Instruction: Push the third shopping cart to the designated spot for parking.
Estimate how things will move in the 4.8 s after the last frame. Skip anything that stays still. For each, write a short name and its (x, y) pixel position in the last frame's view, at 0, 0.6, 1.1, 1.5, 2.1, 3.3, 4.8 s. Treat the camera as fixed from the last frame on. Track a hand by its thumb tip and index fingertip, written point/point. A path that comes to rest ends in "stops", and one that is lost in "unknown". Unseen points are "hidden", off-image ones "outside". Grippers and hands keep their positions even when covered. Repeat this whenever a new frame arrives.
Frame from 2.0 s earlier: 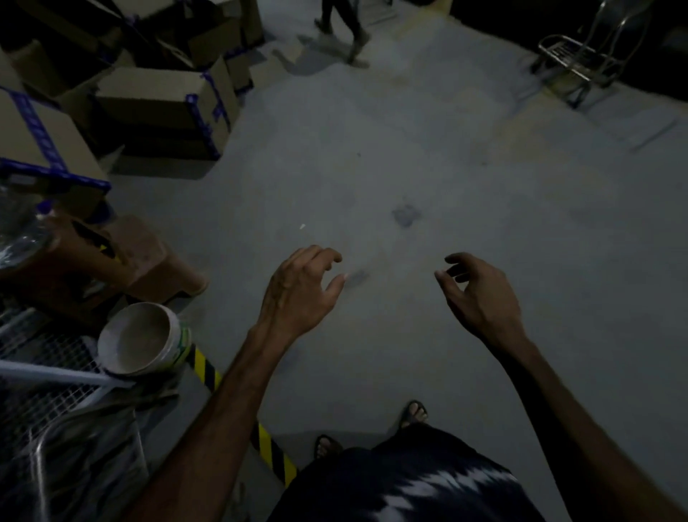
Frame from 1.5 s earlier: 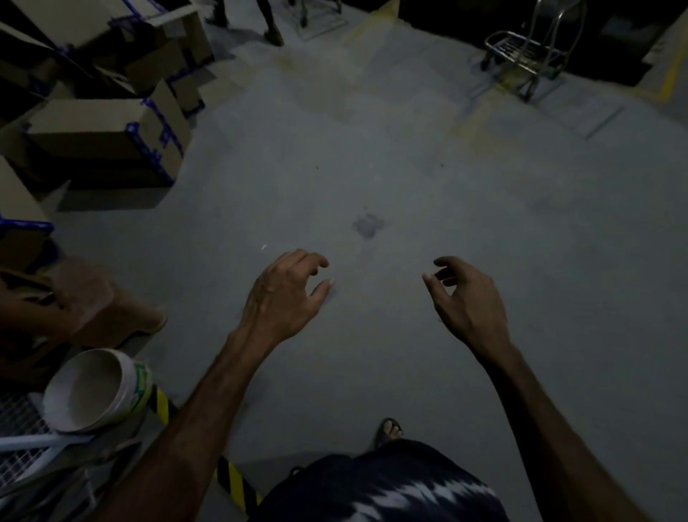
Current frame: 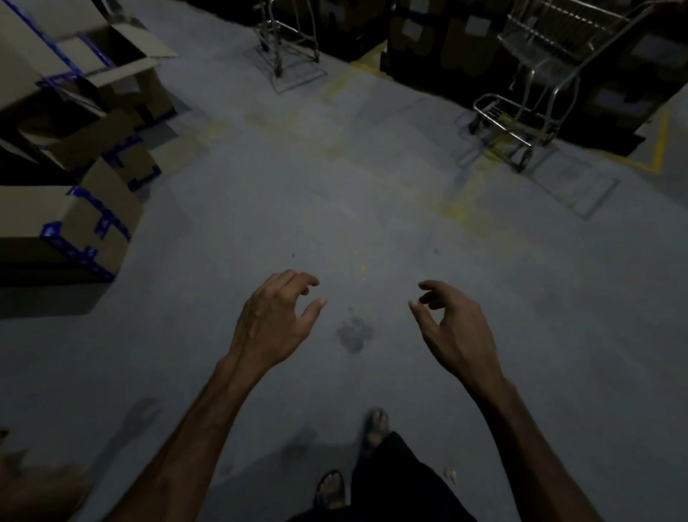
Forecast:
wire shopping cart with two red front corners: (288, 29) (288, 29) (288, 29) (288, 29) (288, 29) (288, 29) outside
left hand: (319, 300)/(313, 286) (348, 131)/(342, 123) (325, 64)/(321, 60) (328, 7)/(325, 3) outside outside outside
right hand: (412, 300)/(419, 283) (399, 129)/(403, 124) (371, 61)/(375, 60) (365, 7)/(370, 6) outside outside outside

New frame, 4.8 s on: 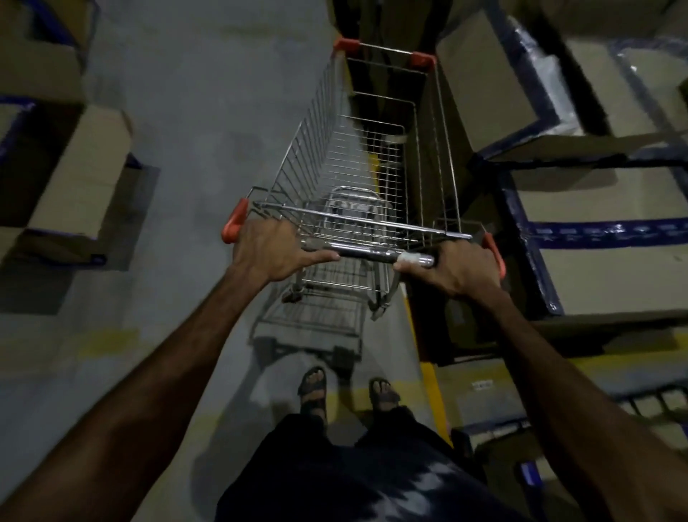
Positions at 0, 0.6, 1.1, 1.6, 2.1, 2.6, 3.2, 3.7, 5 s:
wire shopping cart with two red front corners: (371, 183) (307, 235) (84, 471) outside outside hidden hidden hidden hidden
left hand: (338, 256)/(280, 260) (322, 345)/(267, 381) outside outside outside unknown
right hand: (393, 262)/(437, 273) (382, 313)/(418, 288) (251, 479)/(276, 400) outside outside outside unknown

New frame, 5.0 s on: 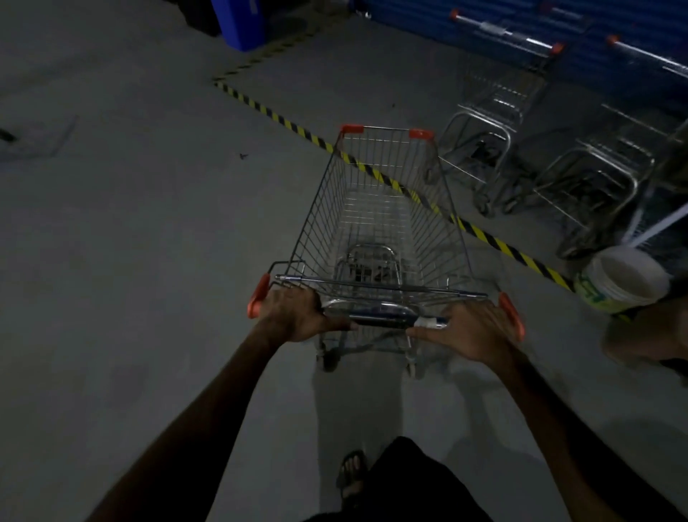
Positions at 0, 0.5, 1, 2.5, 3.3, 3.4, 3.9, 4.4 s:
wire shopping cart with two red front corners: (382, 231) (375, 113) (372, 54) outside outside outside outside outside
left hand: (357, 321)/(312, 323) (351, 174)/(317, 182) (351, 99)/(323, 112) (385, 11)/(369, 7) outside/(390, 0) outside/(390, 0) outside (390, 4)/(382, 4)
right hand: (408, 324)/(424, 326) (390, 178)/(422, 197) (381, 104)/(405, 125) (406, 0)/(420, 21) outside/(435, 2) outside/(435, 2) outside outside

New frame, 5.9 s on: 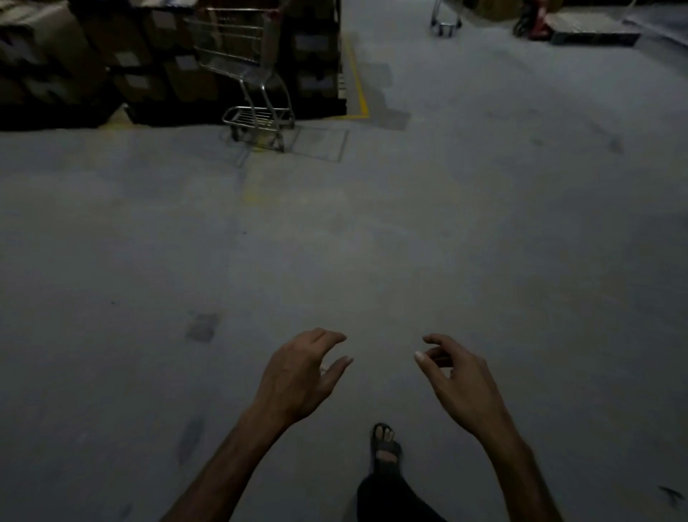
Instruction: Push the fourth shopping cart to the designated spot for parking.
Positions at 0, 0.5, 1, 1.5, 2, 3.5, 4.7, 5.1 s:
left hand: (349, 355)/(342, 338) (356, 250)/(347, 242) (292, 183)/(287, 183) (273, 110)/(270, 108) (287, 66)/(284, 64) (310, 5)/(308, 6) (283, 2)/(278, 13) (286, 3)/(283, 15)
right hand: (417, 352)/(421, 338) (411, 249)/(412, 243) (343, 173)/(346, 169) (314, 107)/(319, 108) (317, 68)/(320, 69) (326, 3)/(327, 6) outside outside/(292, 5)

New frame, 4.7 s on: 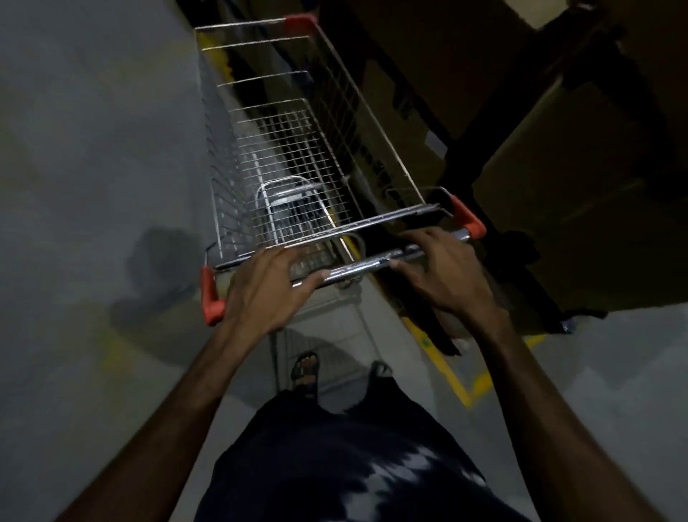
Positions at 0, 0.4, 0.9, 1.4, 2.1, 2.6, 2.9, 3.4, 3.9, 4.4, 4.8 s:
wire shopping cart with one red front corner: (301, 172) (290, 166) (273, 182) (218, 255) (53, 520) outside outside outside outside outside outside
left hand: (325, 269)/(306, 261) (334, 280)/(286, 300) (340, 310)/(292, 345) (324, 476)/outside outside outside outside outside unknown
right hand: (389, 257)/(399, 237) (391, 262)/(417, 253) (398, 292)/(419, 265) (380, 428)/(416, 368) outside outside outside outside unknown

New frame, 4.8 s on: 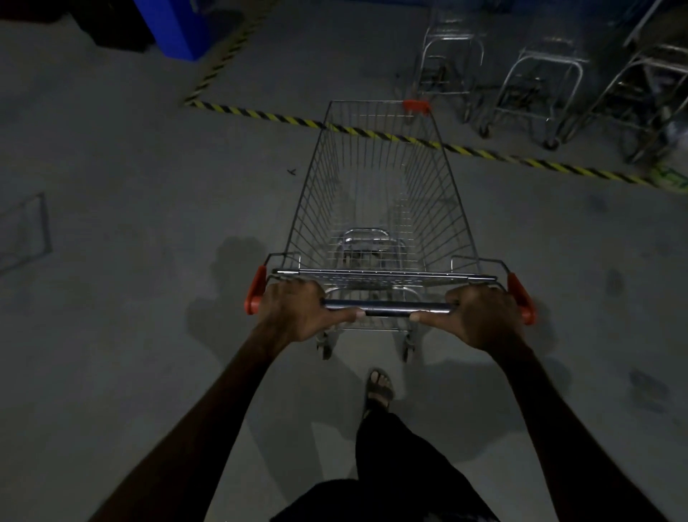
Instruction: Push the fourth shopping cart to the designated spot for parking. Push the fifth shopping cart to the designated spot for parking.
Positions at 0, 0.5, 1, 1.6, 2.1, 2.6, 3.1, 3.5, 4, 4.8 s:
wire shopping cart with one red front corner: (376, 215) (373, 89) (345, 14) outside outside outside outside outside outside outside
left hand: (362, 316)/(308, 315) (356, 174)/(316, 189) (339, 86)/(306, 103) (337, 20)/(311, 34) outside outside outside outside outside outside
right hand: (416, 318)/(465, 319) (396, 167)/(426, 182) (369, 81)/(397, 86) (361, 17)/(385, 33) outside/(384, 1) outside outside outside outside outside

